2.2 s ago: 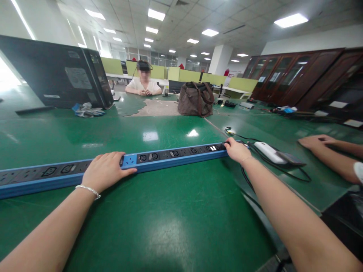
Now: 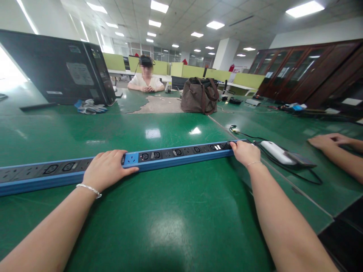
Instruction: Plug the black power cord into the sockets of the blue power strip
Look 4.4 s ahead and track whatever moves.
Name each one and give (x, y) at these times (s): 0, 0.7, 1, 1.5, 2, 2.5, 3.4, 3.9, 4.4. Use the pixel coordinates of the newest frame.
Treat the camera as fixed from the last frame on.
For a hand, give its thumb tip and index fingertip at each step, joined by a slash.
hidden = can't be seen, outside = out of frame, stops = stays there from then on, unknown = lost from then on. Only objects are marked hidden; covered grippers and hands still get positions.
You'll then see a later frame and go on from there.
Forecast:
black power cord with plug: (230, 144) (231, 143) (244, 140) (208, 145) stops
right hand: (231, 143)/(236, 148) (236, 140)/(238, 146) (249, 137)/(242, 146) (212, 142)/(213, 150) (207, 146)/(212, 150) stops

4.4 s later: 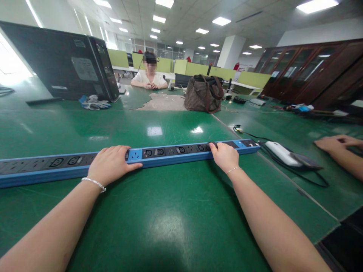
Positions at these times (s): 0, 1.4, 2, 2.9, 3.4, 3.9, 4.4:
black power cord with plug: (213, 146) (195, 140) (174, 147) (172, 143) (175, 145) (169, 147) (171, 150)
left hand: (142, 163)/(130, 150) (142, 163)/(131, 150) (142, 163)/(131, 149) (141, 164)/(132, 149) (141, 164)/(132, 149) (141, 164)/(132, 149) (143, 160)/(137, 147)
right hand: (211, 144)/(216, 151) (199, 137)/(193, 132) (171, 144)/(168, 143) (174, 143)/(172, 145) (176, 143)/(174, 145) (171, 146)/(169, 147) (173, 142)/(173, 152)

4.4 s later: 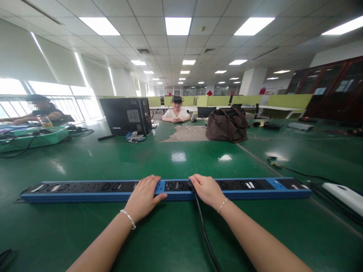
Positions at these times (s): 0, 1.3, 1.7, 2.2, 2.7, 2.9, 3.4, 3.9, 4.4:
black power cord with plug: (191, 184) (197, 178) (197, 176) (198, 177) (198, 177) (198, 177) (196, 178) (176, 161) (155, 173)
left hand: (165, 193)/(161, 179) (195, 174)/(193, 174) (196, 175)/(193, 175) (195, 176)/(193, 177) (193, 176)/(191, 177) (193, 175)/(191, 174) (190, 175)/(189, 174) (177, 158)/(173, 158) (157, 169)/(155, 172)
right hand: (193, 177)/(194, 187) (202, 177)/(199, 178) stops

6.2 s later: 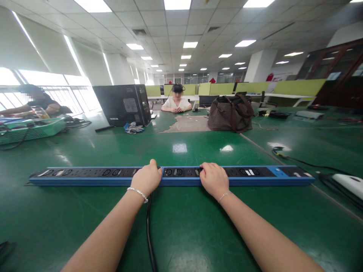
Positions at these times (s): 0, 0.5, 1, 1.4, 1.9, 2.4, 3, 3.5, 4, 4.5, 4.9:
black power cord with plug: (157, 169) (157, 170) (147, 157) (155, 168) (157, 171) (157, 170) (158, 170) (156, 165) (154, 166) (151, 167) (119, 165)
left hand: (160, 168)/(156, 169) (160, 167)/(154, 169) (147, 154)/(141, 158) (157, 164)/(151, 168) (159, 168)/(154, 169) (160, 168)/(155, 169) (160, 168)/(156, 169) (157, 161)/(152, 164) (153, 161)/(149, 166) (151, 162)/(146, 166) (120, 162)/(116, 167)

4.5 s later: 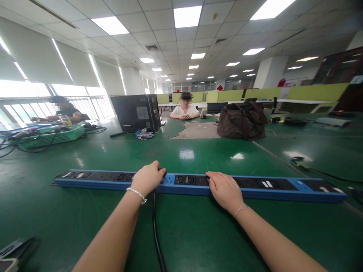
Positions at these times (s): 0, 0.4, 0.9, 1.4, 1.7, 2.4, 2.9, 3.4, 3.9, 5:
black power cord with plug: (163, 173) (133, 170) (137, 173) (139, 174) (140, 175) (139, 175) (139, 175) (114, 157) (106, 161) (90, 172)
left hand: (164, 168)/(158, 172) (134, 167)/(130, 171) (140, 172)/(136, 174) (142, 173)/(137, 174) (141, 173)/(137, 174) (141, 172)/(136, 175) (142, 172)/(137, 176) (113, 153)/(106, 160) (106, 159)/(101, 163) (92, 170)/(87, 173)

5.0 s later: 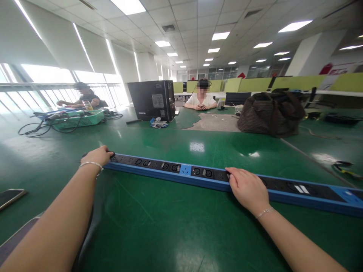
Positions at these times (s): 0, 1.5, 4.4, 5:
black power cord with plug: (111, 155) (114, 156) hidden (148, 160)

